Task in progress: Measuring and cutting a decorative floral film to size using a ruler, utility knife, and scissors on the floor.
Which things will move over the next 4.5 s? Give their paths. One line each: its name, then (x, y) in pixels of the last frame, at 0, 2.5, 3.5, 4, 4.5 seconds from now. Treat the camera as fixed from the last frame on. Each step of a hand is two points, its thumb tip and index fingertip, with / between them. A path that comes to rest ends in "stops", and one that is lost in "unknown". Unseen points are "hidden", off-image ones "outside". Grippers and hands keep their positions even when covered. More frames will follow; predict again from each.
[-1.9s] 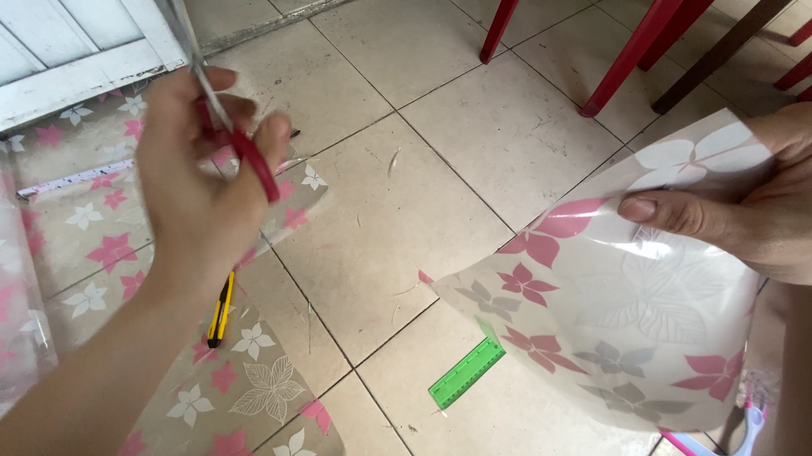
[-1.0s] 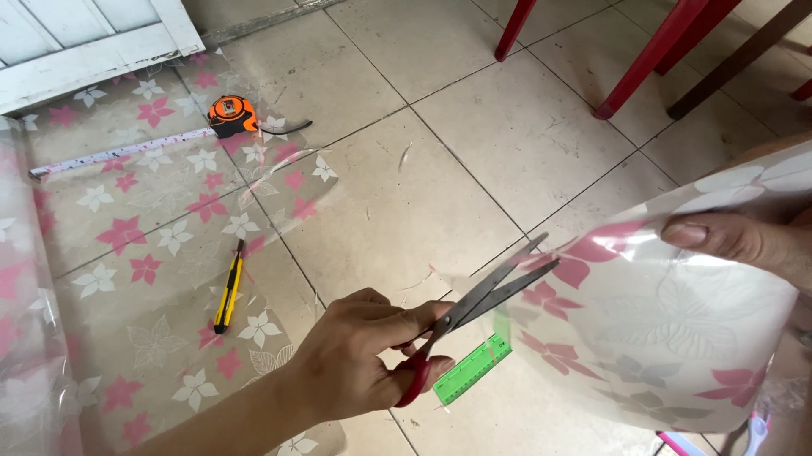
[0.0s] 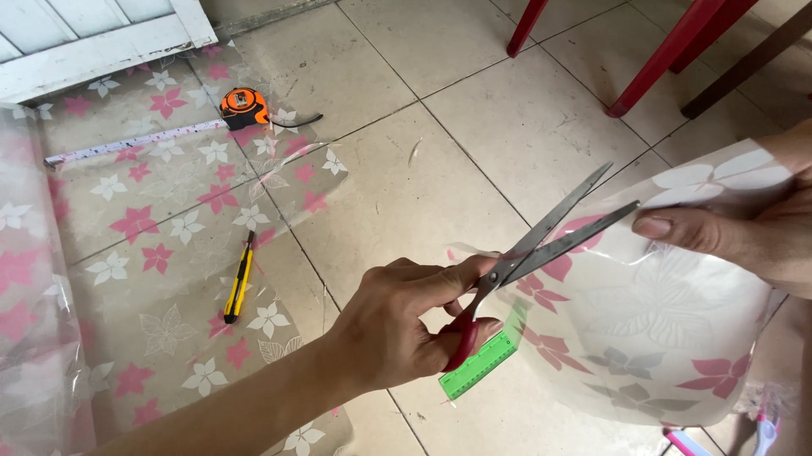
red-handled scissors: (500, 272) (491, 269) (378, 137) (497, 183) hidden
cut strip of floral film: (641, 298) hidden (622, 311) (644, 308) (660, 303)
left hand: (494, 325)/(491, 262) (493, 321)/(481, 298) (457, 198)/(425, 135) (521, 266)/(495, 232) (219, 197)/(228, 181)

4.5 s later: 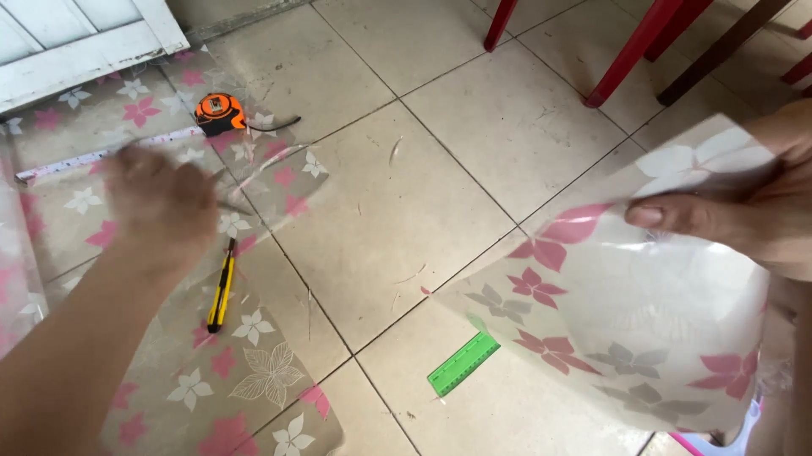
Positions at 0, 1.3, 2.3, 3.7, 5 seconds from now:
red-handled scissors: hidden (470, 281) (487, 261) (495, 250) (394, 168)
cut strip of floral film: (628, 291) (628, 297) (609, 300) (554, 311) (564, 270)
left hand: (191, 208)/(201, 191) (452, 308)/(457, 252) (472, 306)/(467, 236) (477, 283)/(465, 219) (416, 238)/(414, 199)
right hand: (630, 214)/(639, 189) (690, 192)/(664, 163) (657, 192)/(645, 168) (579, 214)/(580, 196) (601, 198)/(600, 167)

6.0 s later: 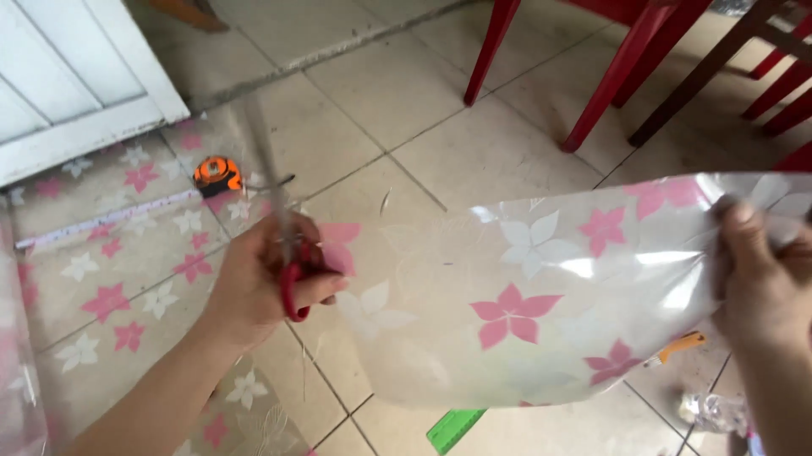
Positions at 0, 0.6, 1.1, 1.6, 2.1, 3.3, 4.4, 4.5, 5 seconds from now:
red-handled scissors: (279, 215) (241, 203) (358, 227) (366, 261) (394, 330) (404, 343) stops
cut strip of floral film: (533, 291) (530, 277) (482, 305) (475, 354) (544, 401) (537, 413) stops
left hand: (345, 285)/(320, 243) (322, 267)/(291, 235) (419, 291)/(392, 263) (430, 326)/(403, 291) (352, 371)/(382, 336) (336, 366)/(388, 350) (337, 356)/(386, 348) (331, 356)/(382, 354) (312, 347)/(373, 363)
right hand: (739, 203)/(734, 223) (764, 228)/(720, 246) (504, 309)/(562, 199) (492, 325)/(520, 321) (534, 379)/(567, 336) (527, 389)/(532, 339) (534, 390)/(541, 334) (533, 391)/(541, 333) (534, 375)/(532, 328)

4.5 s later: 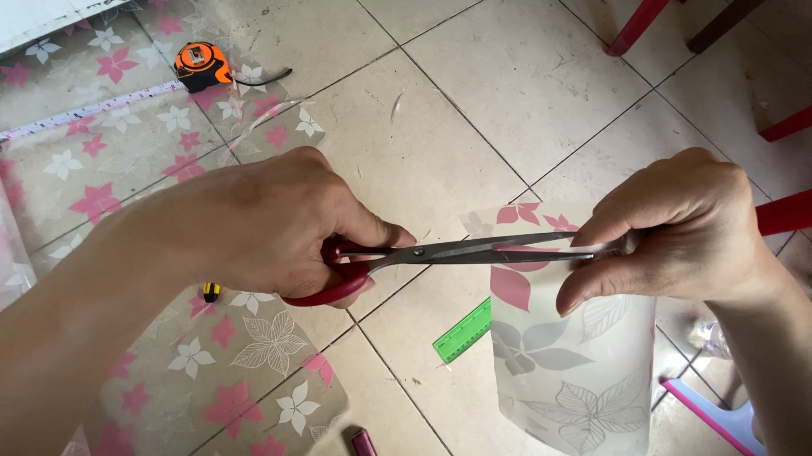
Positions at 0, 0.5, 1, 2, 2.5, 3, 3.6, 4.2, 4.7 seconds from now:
red-handled scissors: (421, 253) (420, 253) (421, 251) (417, 245) (418, 237) (417, 237) (414, 232) (413, 228) (408, 139)
cut strip of floral film: (571, 342) (574, 338) (588, 341) (575, 333) (577, 326) (573, 327) (569, 324) stops
left hand: (335, 267)/(394, 268) (313, 256)/(384, 276) (313, 253)/(387, 273) (315, 257)/(356, 285) (311, 246)/(334, 282) (325, 251)/(360, 275) (311, 243)/(337, 271) (320, 244)/(349, 266) (424, 241)/(436, 172)
right hand: (570, 314)/(588, 250) (575, 297)/(578, 244) (571, 270)/(594, 246) (554, 265)/(577, 245) (551, 257)/(577, 247) (548, 255)/(569, 237) (536, 252)/(565, 244) (536, 249)/(559, 239) (531, 260)/(555, 248)

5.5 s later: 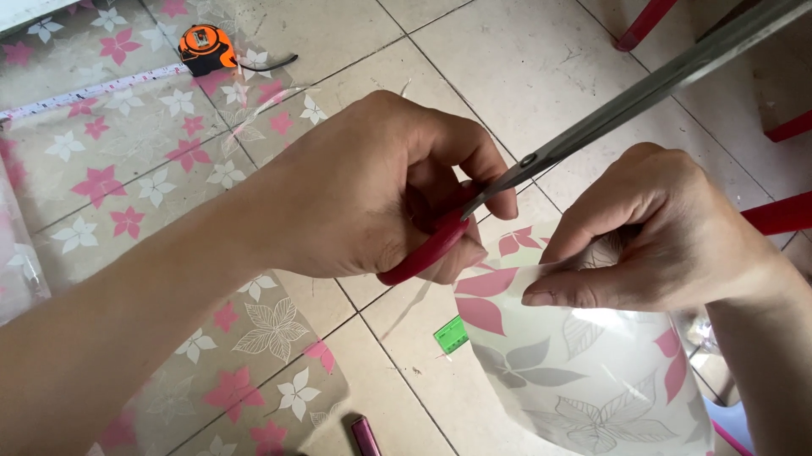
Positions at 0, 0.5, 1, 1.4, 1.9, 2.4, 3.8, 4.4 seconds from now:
red-handled scissors: (533, 162) (449, 231) (435, 253) (435, 246) (433, 244) (431, 239) (518, 168) (409, 134)
cut strip of floral film: (577, 355) (601, 353) (609, 329) (607, 330) (604, 325) (600, 325) (557, 379) (542, 256)
left hand: (474, 272)/(499, 222) (371, 260)/(422, 232) (361, 273)/(402, 260) (363, 270)/(402, 252) (358, 268)/(405, 247) (356, 258)/(393, 257) (556, 325)/(549, 248) (501, 220)/(455, 189)
right hand: (527, 301)/(557, 284) (563, 293)/(586, 275) (585, 272)/(621, 238) (585, 272)/(615, 241) (581, 269)/(613, 236) (578, 258)/(619, 234) (607, 356)/(589, 304) (540, 218)/(543, 198)

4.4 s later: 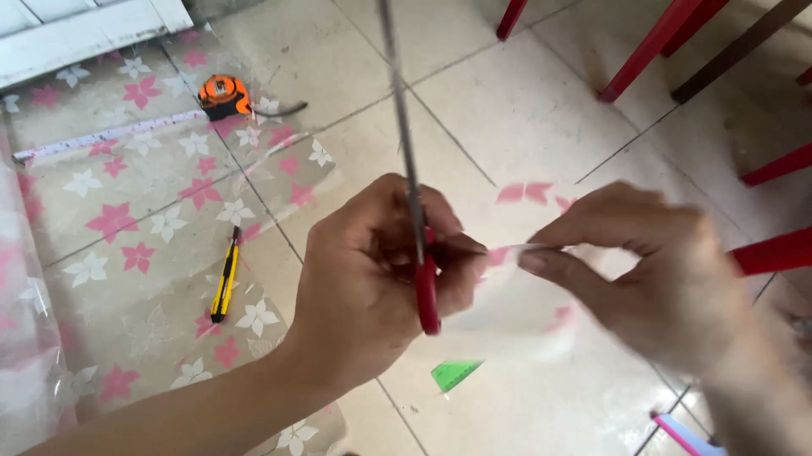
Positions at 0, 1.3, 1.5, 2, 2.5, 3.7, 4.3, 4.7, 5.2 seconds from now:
red-handled scissors: (414, 196) (416, 284) (420, 286) (420, 286) (416, 287) (397, 253) (402, 231) (452, 305) (453, 293)
cut strip of floral film: (527, 298) (600, 352) (605, 355) (598, 349) (592, 348) (591, 353) (581, 348) (563, 356) (555, 353)
left hand: (490, 269)/(451, 241) (371, 319)/(398, 276) (365, 318)/(401, 277) (357, 308)/(396, 277) (344, 308)/(390, 285) (336, 287)/(378, 252) (382, 300)/(381, 274) (361, 325)/(417, 271) (366, 312)/(409, 255)
right hand: (526, 263)/(527, 246) (573, 276)/(584, 248) (580, 285)/(586, 256) (577, 291)/(582, 262) (573, 290)/(575, 261) (574, 290)/(570, 261) (565, 287)/(555, 269) (536, 299)/(549, 283) (555, 308)/(536, 276)

